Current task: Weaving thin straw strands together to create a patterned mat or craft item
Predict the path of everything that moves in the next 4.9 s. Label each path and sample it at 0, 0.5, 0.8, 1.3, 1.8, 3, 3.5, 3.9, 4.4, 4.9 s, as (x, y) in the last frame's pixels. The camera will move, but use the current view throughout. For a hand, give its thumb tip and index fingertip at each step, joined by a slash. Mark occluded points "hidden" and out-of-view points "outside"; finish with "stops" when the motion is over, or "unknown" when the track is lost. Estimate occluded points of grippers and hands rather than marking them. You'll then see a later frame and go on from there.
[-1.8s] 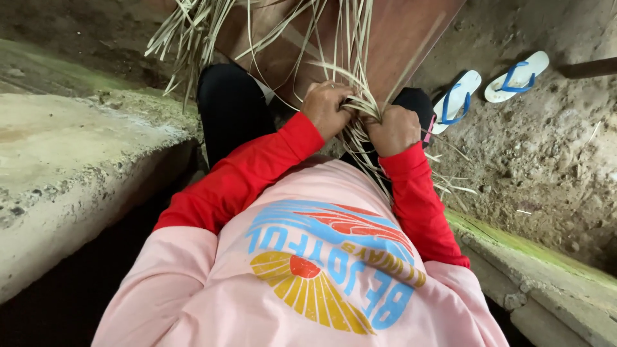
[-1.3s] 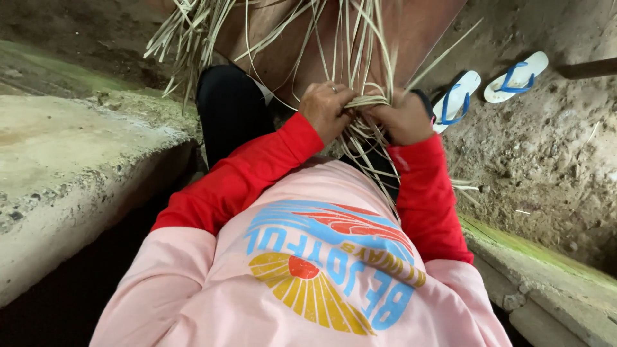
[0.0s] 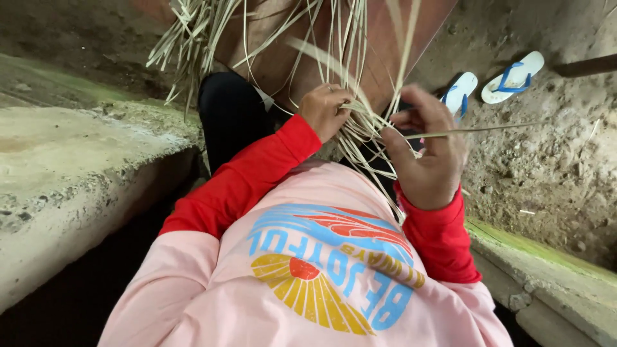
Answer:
partly woven straw piece: (359, 116) (355, 111) (349, 109) (351, 101) (346, 105) (342, 104) (338, 104) (347, 100) (347, 94) (335, 77)
left hand: (347, 107)/(352, 104) (347, 110)/(349, 102) (353, 105)/(350, 102) (355, 99)/(357, 92) (352, 73)/(351, 74) (333, 95)/(331, 94) (335, 97)/(335, 95) (348, 109)/(352, 92) (363, 86)/(350, 85) (358, 72)/(352, 63)
right hand: (398, 123)/(415, 102) (348, 154)/(350, 141) (454, 133)/(452, 125) (355, 126)/(354, 119) (338, 138)/(360, 129) (326, 132)/(355, 96) (330, 123)/(339, 102) (333, 126)/(335, 112) (332, 131)/(333, 114) (349, 93)/(347, 86)

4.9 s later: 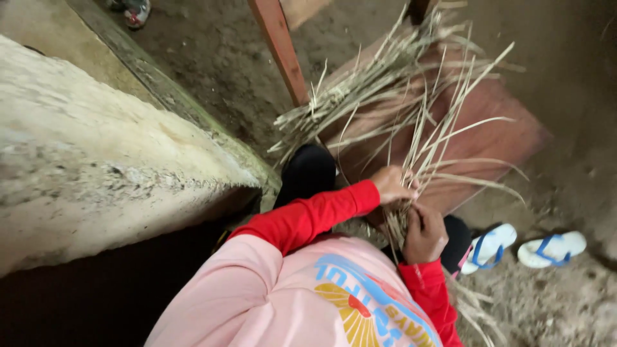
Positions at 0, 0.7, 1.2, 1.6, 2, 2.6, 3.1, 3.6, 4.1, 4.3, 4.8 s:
partly woven straw piece: (407, 193) (415, 195) (403, 209) (409, 216) stops
bunch of loose straw strands: (371, 85) (371, 85) (371, 85) (371, 85) (371, 85) (387, 94) (423, 97) (428, 134) (419, 144) (422, 145) (412, 154)
single long straw strand: hidden hidden hidden hidden hidden hidden hidden (554, 90) (590, 104) (604, 109) outside
left hand: (420, 197)/(415, 189) (426, 188)/(433, 180) (418, 156)/(418, 133) (353, 98)/(358, 92) (341, 153)/(350, 148) (331, 120)/(328, 115) (318, 134)/(316, 130) (320, 152)/(317, 149) (327, 163)/(325, 159) stops
right hand: (413, 209)/(414, 203) (417, 210)/(415, 206) (417, 220)/(417, 220) (428, 216)/(431, 205) (427, 231)/(427, 223) (421, 226)/(421, 221) (448, 213)/(449, 207) (521, 160)/(537, 152) (554, 113)/(532, 117) outside (599, 128)/(592, 134)

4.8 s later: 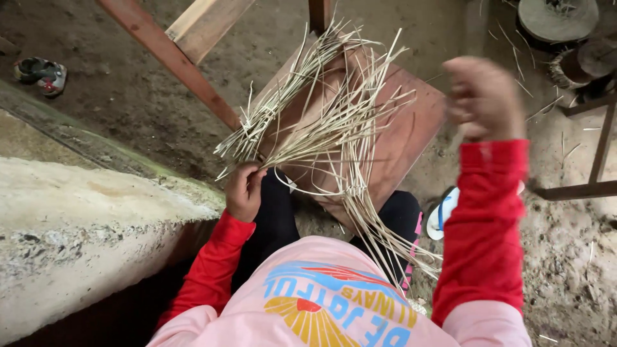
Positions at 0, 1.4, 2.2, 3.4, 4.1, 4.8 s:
bunch of loose straw strands: (323, 135) (298, 110) stops
single long straw strand: (474, 43) (394, 133) (467, 125) (431, 147) (416, 193) (379, 227)
left hand: (261, 172)/(259, 168) (384, 141)/(396, 130) (252, 100)/(255, 99) (368, 184)/(376, 193) (349, 216)/(355, 226) (355, 212)/(357, 204)
right hand: (456, 60)/(456, 66) (395, 134)/(397, 133) (573, 248)/(573, 254) (403, 174)/(409, 162) (521, 171)/(509, 161) (391, 222)/(386, 223)

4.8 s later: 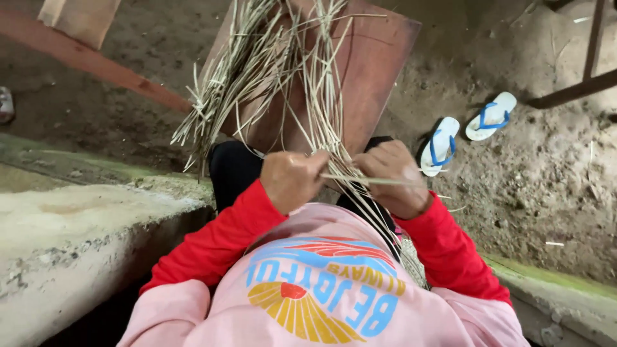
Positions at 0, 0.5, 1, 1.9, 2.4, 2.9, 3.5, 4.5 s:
single long straw strand: (352, 179) (400, 147) (390, 144) (343, 148) (315, 155) (330, 157) (215, 107) (367, 149)
left hand: (325, 169)/(325, 161) (338, 147)/(351, 135) (340, 165)/(347, 170) (303, 161)/(298, 162) (285, 164)/(281, 169) (297, 159)/(291, 162) (190, 105)/(196, 113) (343, 165)/(343, 170)
right hand: (362, 171)/(357, 173) (390, 151)/(383, 146) (508, 96)/(488, 89) (412, 132)/(407, 131) (480, 127)/(474, 125) (374, 158)/(368, 157) (415, 141)/(408, 145) (390, 143)/(386, 159)

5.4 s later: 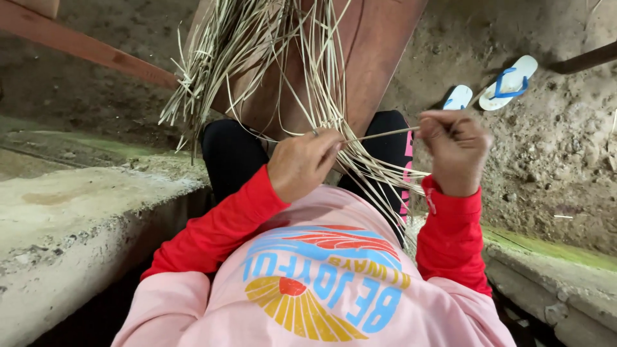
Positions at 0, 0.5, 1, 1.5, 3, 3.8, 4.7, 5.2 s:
partly woven straw piece: (337, 133) (337, 133) (337, 133) (337, 133) (328, 124) stops
single long straw strand: (378, 135) (366, 122) (336, 136) (337, 113) (331, 121) stops
left hand: (338, 147)/(339, 142) (264, 123)/(266, 131) (317, 131)/(324, 124) (318, 122)/(316, 120) (320, 127)/(314, 126) stops
right hand: (424, 116)/(426, 114) (491, 114)/(498, 118) (351, 133)/(349, 123) (354, 109)/(351, 99) (339, 136)/(327, 126) (346, 116)/(346, 112) (363, 106)/(360, 95) (361, 108)/(361, 101)

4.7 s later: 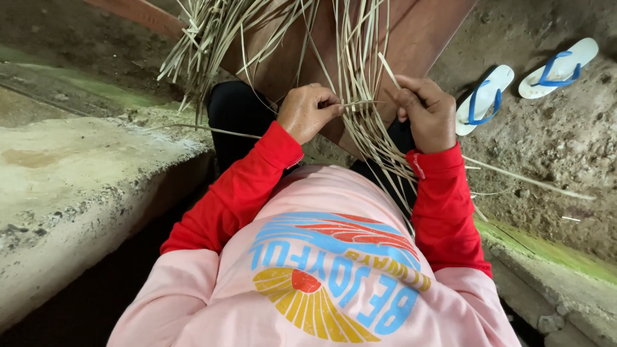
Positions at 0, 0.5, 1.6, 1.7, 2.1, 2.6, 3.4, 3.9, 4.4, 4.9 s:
left hand: (342, 110)/(340, 108) (343, 109)/(339, 106) (341, 90)/(340, 87) (341, 90)/(340, 89) (342, 97)/(339, 96) (351, 111)/(341, 100) (324, 94)/(332, 95) (340, 109)/(336, 104) (342, 113)/(337, 106) (340, 114)/(334, 110)
right hand: (399, 90)/(398, 77) (396, 93)/(398, 84) (381, 97)/(380, 90) (378, 100)/(376, 93) (374, 100)/(367, 95) (368, 102)/(366, 97) (365, 100)/(361, 99) (362, 102)/(361, 97) (364, 103)/(361, 97) (375, 105)/(374, 94)

